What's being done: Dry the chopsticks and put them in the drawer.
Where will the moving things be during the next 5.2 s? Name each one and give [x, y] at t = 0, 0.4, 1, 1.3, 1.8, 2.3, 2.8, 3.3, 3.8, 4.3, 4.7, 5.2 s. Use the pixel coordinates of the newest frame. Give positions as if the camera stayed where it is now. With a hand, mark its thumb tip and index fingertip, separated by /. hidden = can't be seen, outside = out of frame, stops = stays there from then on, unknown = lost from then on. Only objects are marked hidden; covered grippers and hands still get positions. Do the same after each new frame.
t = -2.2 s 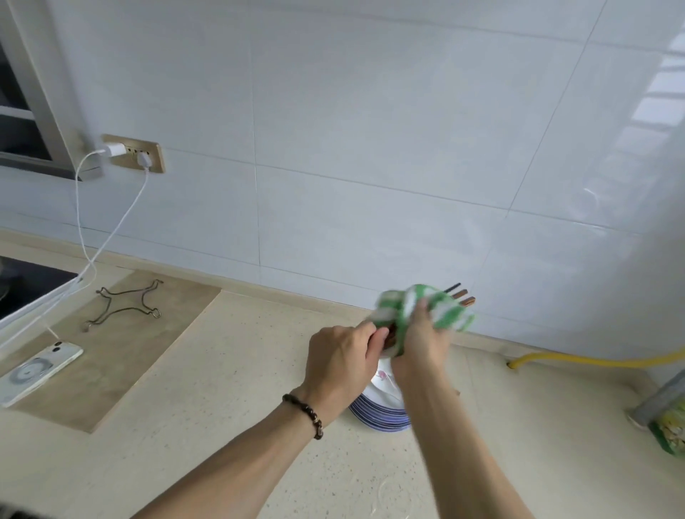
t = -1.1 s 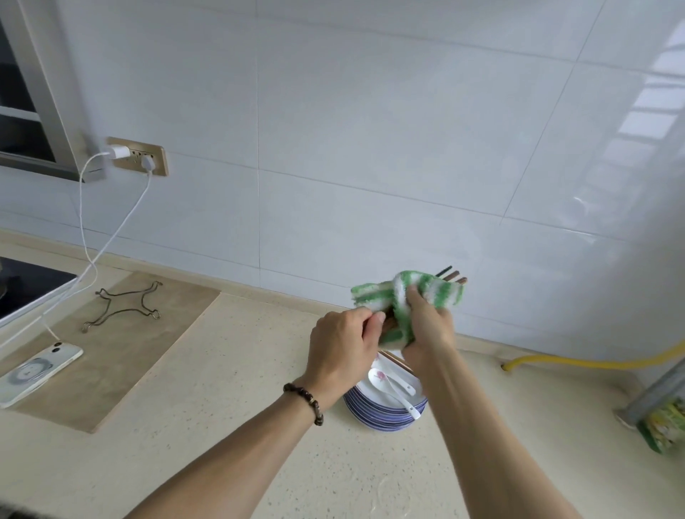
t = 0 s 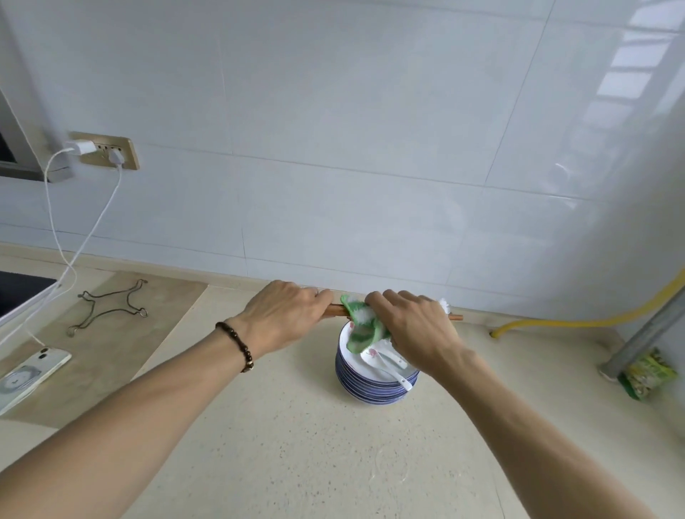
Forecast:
green and white striped cloth: [366, 324] [389, 323] [357, 329] [365, 333] [406, 317] [387, 296] [381, 297] [401, 285] [373, 282] [383, 280] [353, 288] [330, 339]
bunch of wooden chopsticks: [359, 311] [357, 308] [373, 312] [342, 317] [329, 284] [347, 322] [338, 323] [342, 322] [341, 302] [332, 320] [310, 325] [271, 365]
left hand: [312, 320]/[308, 312] [308, 304]/[312, 305] [347, 313]/[335, 302] [325, 327]/[313, 320] [303, 306]/[313, 329] [336, 324]/[342, 329] [332, 325]/[326, 350] [326, 326]/[321, 351] [332, 311]/[332, 339] [321, 323]/[310, 353] [312, 319]/[309, 353] [291, 354]/[282, 385]
right hand: [394, 333]/[377, 312] [411, 315]/[400, 301] [380, 310]/[373, 309] [384, 322]/[375, 313] [410, 293]/[383, 302] [375, 283]/[365, 291] [380, 279]/[378, 288] [406, 268]/[396, 280] [370, 266]/[358, 278] [380, 265]/[378, 277] [338, 285]/[334, 288] [318, 334]/[316, 334]

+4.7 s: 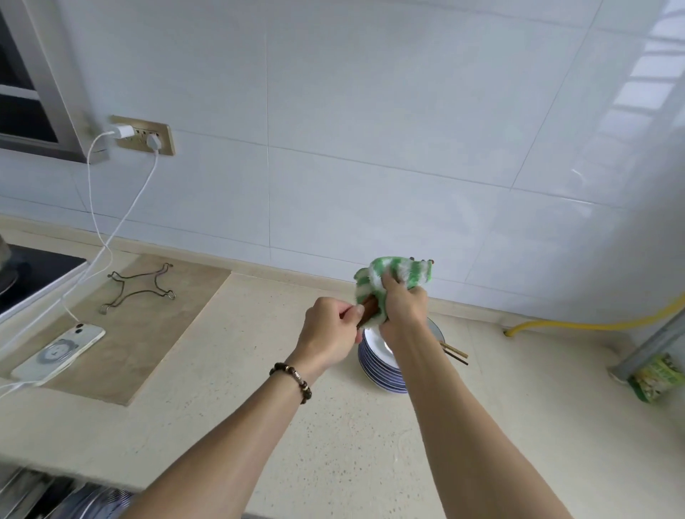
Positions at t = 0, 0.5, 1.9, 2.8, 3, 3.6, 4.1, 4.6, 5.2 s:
green and white striped cloth: [392, 278] [371, 325] outside outside outside [437, 497] [485, 379] [510, 353] [457, 316]
bunch of wooden chopsticks: [371, 307] [342, 340] outside outside outside outside hidden hidden hidden
pair of wooden chopsticks: [441, 347] [441, 347] [441, 347] [441, 347] [441, 347] [441, 347] [441, 347] [417, 337] [437, 334]
left hand: [355, 305]/[354, 336] [339, 336]/[331, 365] outside outside outside [358, 460]/[351, 416] [398, 337]/[399, 325] [406, 329]/[407, 329] [433, 336]/[439, 342]
right hand: [378, 275]/[374, 277] [360, 319]/[356, 320] outside outside outside [427, 461]/[421, 470] [478, 356]/[471, 364] [507, 338]/[498, 343] [449, 309]/[444, 309]

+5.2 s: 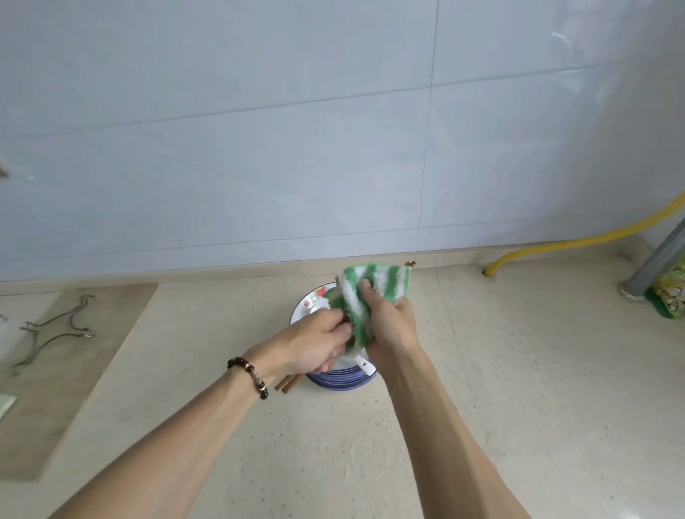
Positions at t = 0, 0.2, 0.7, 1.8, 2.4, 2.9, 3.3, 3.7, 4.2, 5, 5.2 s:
green and white striped cloth: [370, 294] [356, 276] [278, 287] [195, 315] [163, 325] [184, 352] [169, 418] [150, 431] [191, 402] [149, 428] [211, 392]
pair of wooden chopsticks: [345, 326] [329, 312] [209, 344] [92, 393] [97, 355] [179, 348] [86, 423] [59, 425] [53, 422] [20, 465] [32, 448]
left hand: [343, 329]/[343, 339] [318, 333]/[329, 324] [195, 345]/[184, 383] [106, 379]/[78, 442] [101, 369]/[68, 435] [132, 410]/[121, 444] [70, 424]/[57, 429] [35, 416]/[48, 414] [8, 412]/[28, 407] [18, 443]/[25, 465] [7, 433]/outside
right hand: [358, 286]/[350, 289] [350, 266]/[343, 265] [270, 276]/[264, 276] [184, 300]/[183, 298] [145, 308]/[145, 318] [168, 347]/[175, 359] [199, 409]/[181, 394] [168, 412]/[170, 407] [233, 388]/[203, 392] [171, 414]/[154, 416] [223, 376]/[218, 376]

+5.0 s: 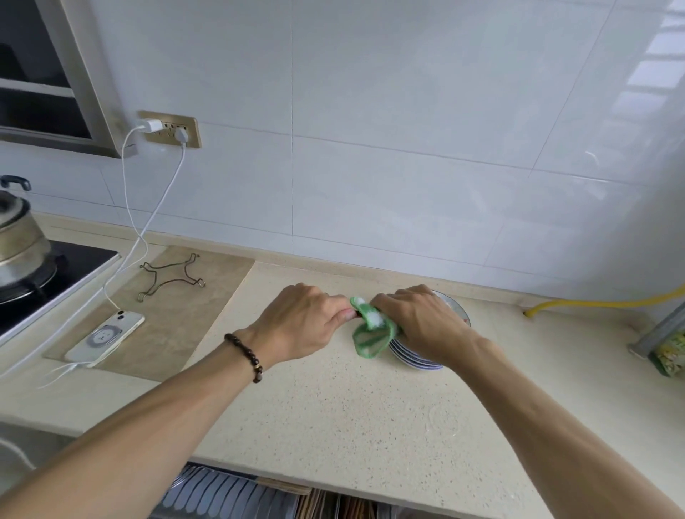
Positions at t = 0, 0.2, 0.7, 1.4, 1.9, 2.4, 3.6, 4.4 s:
green and white striped cloth: [372, 330] [409, 319] [425, 298] [413, 265] [395, 277] [382, 310] outside outside
pair of wooden chopsticks: [359, 314] [366, 306] [347, 271] [360, 302] [359, 305] [385, 310] outside [357, 505]
left hand: [356, 302]/[333, 322] [334, 299]/[312, 317] [310, 282]/[306, 296] [334, 310]/[327, 329] [342, 302]/[333, 332] [360, 324]/[346, 356] outside outside
right hand: [388, 324]/[380, 322] [421, 309]/[418, 309] [421, 279]/[405, 285] [409, 241]/[398, 248] [394, 256]/[380, 268] [384, 295]/[373, 303] outside outside

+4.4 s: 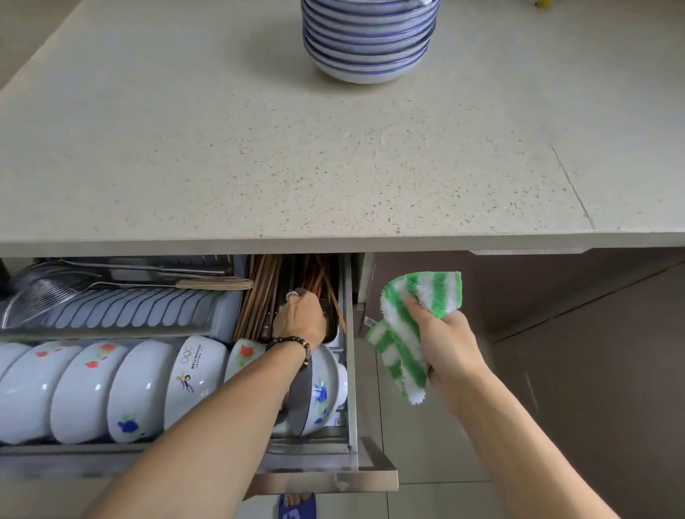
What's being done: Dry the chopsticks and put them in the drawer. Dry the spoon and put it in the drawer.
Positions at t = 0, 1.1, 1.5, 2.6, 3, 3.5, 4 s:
green and white striped cloth: [414, 326] [394, 171] [474, 28] outside outside outside outside
left hand: [306, 313]/[300, 301] [263, 207]/[256, 187] [331, 16]/[326, 15] outside outside outside outside
right hand: [404, 294]/[392, 310] [369, 115]/[359, 150] outside/[442, 24] outside outside outside outside

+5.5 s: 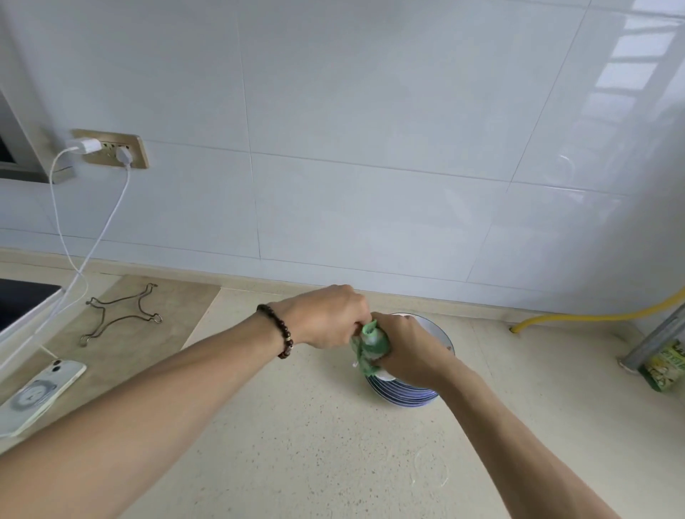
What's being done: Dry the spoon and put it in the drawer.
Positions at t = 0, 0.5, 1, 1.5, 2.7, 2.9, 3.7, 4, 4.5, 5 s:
green and white striped cloth: [370, 345] [403, 307] [416, 289] [396, 304] [380, 334] [371, 323] [369, 296] [354, 302] [357, 352] [298, 518]
white ceramic spoon: hidden [378, 316] [389, 296] [395, 280] [359, 267] [371, 270] [384, 270] [360, 287] [296, 358] outside
left hand: [354, 319]/[345, 339] [362, 308]/[345, 333] [369, 298]/[363, 326] [370, 304]/[364, 321] [338, 237]/[330, 256] [359, 259]/[354, 278] [334, 258]/[318, 287] [329, 304]/[298, 335] [294, 358]/[262, 385] [212, 491]/[161, 515]
right hand: [378, 361]/[370, 346] [394, 305]/[398, 302] [403, 281]/[402, 292] [383, 292]/[375, 296] [374, 321]/[369, 324] [375, 298]/[370, 309] [367, 283]/[362, 281] [345, 295]/[346, 291] [349, 337]/[367, 296] [305, 465]/[311, 454]

